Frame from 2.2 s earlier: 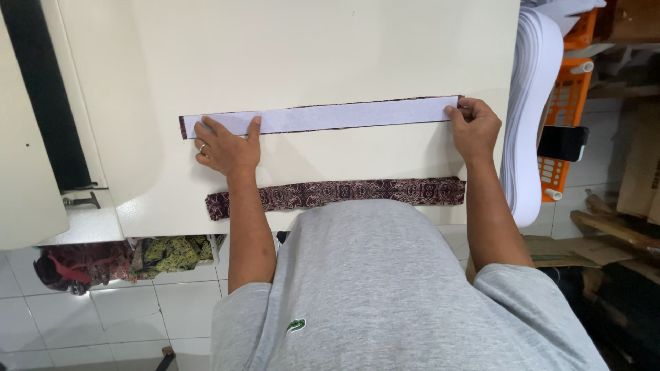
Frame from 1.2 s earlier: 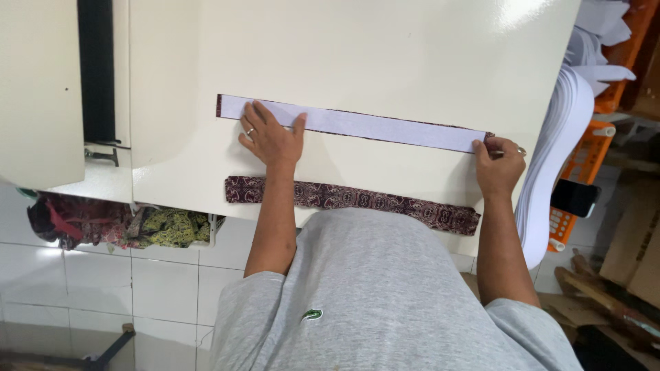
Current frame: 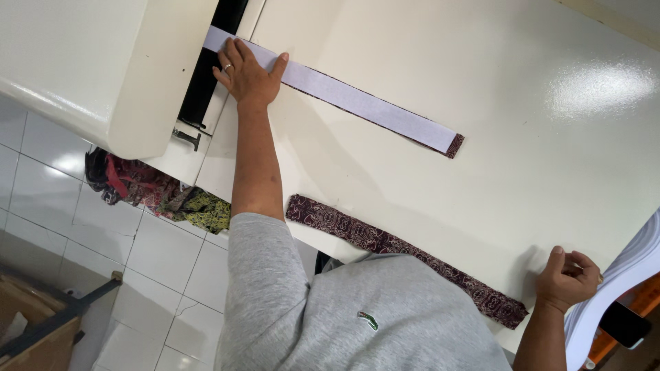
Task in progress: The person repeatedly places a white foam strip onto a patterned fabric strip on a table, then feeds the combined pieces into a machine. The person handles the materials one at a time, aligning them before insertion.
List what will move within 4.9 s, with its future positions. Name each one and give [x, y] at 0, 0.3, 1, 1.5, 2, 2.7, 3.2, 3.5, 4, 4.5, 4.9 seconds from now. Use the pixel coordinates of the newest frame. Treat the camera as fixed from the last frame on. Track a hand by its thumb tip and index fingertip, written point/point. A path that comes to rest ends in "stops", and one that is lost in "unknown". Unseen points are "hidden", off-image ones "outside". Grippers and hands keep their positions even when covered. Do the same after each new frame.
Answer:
white foam strip: [320, 87] [317, 85] [316, 83] [311, 81] [303, 77] [293, 72] stops
patterned fabric strip: [324, 89] [321, 86] [327, 86] [323, 86] [313, 83] [364, 112] stops
patterned fabric strip: [408, 254] [408, 254] [408, 254] [408, 254] [408, 254] [408, 254] [408, 254] [408, 254] [405, 254] [410, 269] [395, 231]
left hand: [286, 58]/[235, 41] [282, 54]/[231, 38] [406, 156]/[377, 106] [436, 170]/[416, 120] [432, 175]/[409, 124] [301, 196]/[293, 189] [301, 201]/[291, 197] [305, 202]/[296, 206] [304, 206]/[297, 192] [342, 234]/[338, 227] [298, 166]/[295, 165]
right hand: [558, 251]/[570, 256] [559, 257]/[569, 258] [558, 251]/[571, 255] [552, 243]/[565, 246] [546, 238]/[561, 242] [545, 236]/[556, 240] [544, 237]/[555, 242] [545, 239]/[556, 242] [546, 242]/[556, 244] [415, 262]/[421, 228] [488, 305]/[487, 303]

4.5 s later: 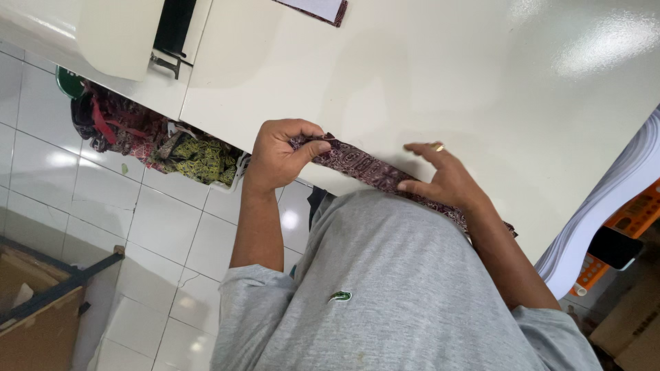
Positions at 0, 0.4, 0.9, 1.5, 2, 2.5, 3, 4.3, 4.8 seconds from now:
patterned fabric strip: [397, 181] [385, 158] [419, 116] [431, 115] [437, 110] stops
white foam strip: hidden hidden hidden hidden [630, 176] [637, 186] outside [421, 113] [423, 116]
left hand: [325, 145]/[321, 139] [278, 86]/[276, 86] [296, 68]/[280, 60] [333, 93]/[300, 65] [331, 97]/[299, 71] [331, 103]/[302, 75] [453, 184]/[449, 143] [315, 71]/[309, 68] [303, 69]/[294, 69]
right hand: [405, 186]/[411, 153] [481, 229]/[480, 229] [533, 167]/[558, 160] [497, 169]/[539, 156] [592, 200]/[615, 212] [616, 213]/[631, 221] [612, 182]/outside [543, 163]/[544, 166] [544, 166]/[546, 168]

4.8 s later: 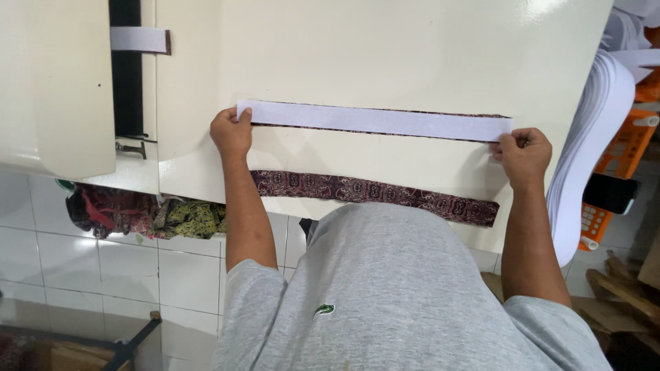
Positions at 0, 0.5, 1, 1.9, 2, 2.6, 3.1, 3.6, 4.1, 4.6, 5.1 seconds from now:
left hand: [248, 110]/[241, 112] [252, 113]/[239, 116] [258, 109]/[240, 112] [246, 110]/[231, 112] [245, 111]/[230, 113] [243, 112]/[229, 111] [246, 111]/[232, 111] [242, 113]/[228, 113] [240, 113]/[226, 112] [240, 113]/[225, 112] [247, 117]/[244, 118]
right hand: [506, 135]/[508, 136] [508, 138]/[525, 123] [510, 135]/[519, 128] [503, 131]/[510, 127] [502, 130]/[509, 127] [474, 150]/[485, 140] [471, 154]/[486, 142] [472, 154]/[486, 142] [472, 154]/[486, 143] [472, 154]/[490, 143] [451, 165]/[480, 140]

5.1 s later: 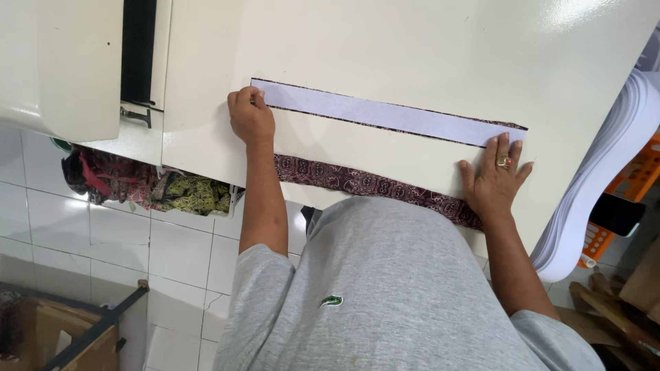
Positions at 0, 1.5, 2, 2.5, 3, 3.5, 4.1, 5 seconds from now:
patterned fabric strip: [388, 116] [328, 92] [275, 59] [254, 38] [242, 31] [219, 23] [213, 17] [196, 14]
white foam strip: [388, 116] [324, 91] [273, 58] [254, 36] [242, 30] [217, 20] [212, 15] [196, 14]
patterned fabric strip: [377, 185] [377, 185] [377, 185] [377, 185] [377, 185] [377, 185] [377, 185] [371, 168]
left hand: [260, 92]/[257, 92] [277, 71]/[223, 63] [218, 25]/[163, 24] outside outside [329, 69]/[282, 36] [364, 88]/[324, 50] [257, 147]/[247, 149]
right hand: [463, 164]/[495, 141] [426, 151]/[448, 119] [426, 124]/[454, 96] [437, 121]/[462, 97] [437, 120]/[463, 95] [433, 117]/[461, 92] [434, 115]/[462, 90] [433, 110]/[452, 91]

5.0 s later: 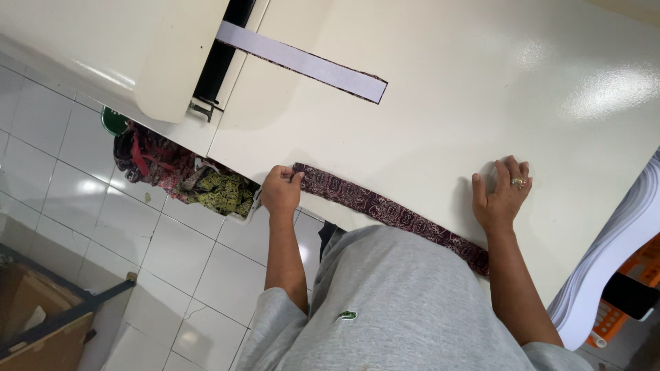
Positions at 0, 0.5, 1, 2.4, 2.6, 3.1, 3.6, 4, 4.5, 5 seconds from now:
patterned fabric strip: [402, 216] [402, 217] [402, 218] [414, 162] [415, 161] [422, 157] stops
white foam strip: hidden hidden hidden hidden hidden [638, 230] outside outside outside [408, 181]
left hand: [301, 175]/[291, 175] [299, 174]/[291, 177] [296, 172]/[293, 165] [349, 138]/[321, 114] [359, 147]/[330, 122] [358, 158]/[336, 131] [361, 160]/[339, 132] [405, 174]/[389, 144] [435, 197]/[427, 166] [351, 140]/[370, 139]
right hand: [476, 177]/[496, 164] [473, 177]/[494, 163] [471, 178]/[493, 164] [519, 211]/[548, 194] [492, 217]/[520, 202] [595, 251]/[613, 268] [646, 255]/outside outside [635, 164]/[648, 159] [469, 231]/[469, 232]

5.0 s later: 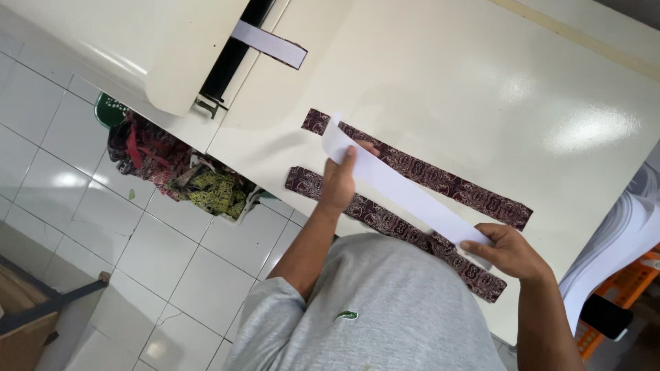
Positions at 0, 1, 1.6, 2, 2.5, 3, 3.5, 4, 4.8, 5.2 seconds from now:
patterned fabric strip: [415, 170] [415, 170] [415, 170] [415, 170] [422, 170] [423, 166] [403, 162] [346, 113] [317, 89] [307, 80]
white foam strip: [404, 193] [417, 171] [419, 172] [420, 172] [420, 170] [419, 166] [402, 162] [346, 114] [317, 90] [308, 82]
left hand: [351, 149]/[369, 149] [307, 122]/[303, 121] [313, 127]/[301, 126] [312, 128]/[302, 124] [353, 142]/[319, 123] [353, 138]/[320, 120] [350, 139]/[317, 118] [304, 81]/[266, 68] [270, 46]/[230, 43] [305, 87]/[274, 75]
right hand: [463, 245]/[462, 247] [529, 212]/[529, 211] [532, 213]/[536, 214] [532, 213]/[536, 214] [534, 216]/[546, 215] [532, 213]/[547, 218] [541, 224]/[551, 227] [540, 229]/[547, 233] [548, 226]/[555, 232] [491, 176]/[495, 178]

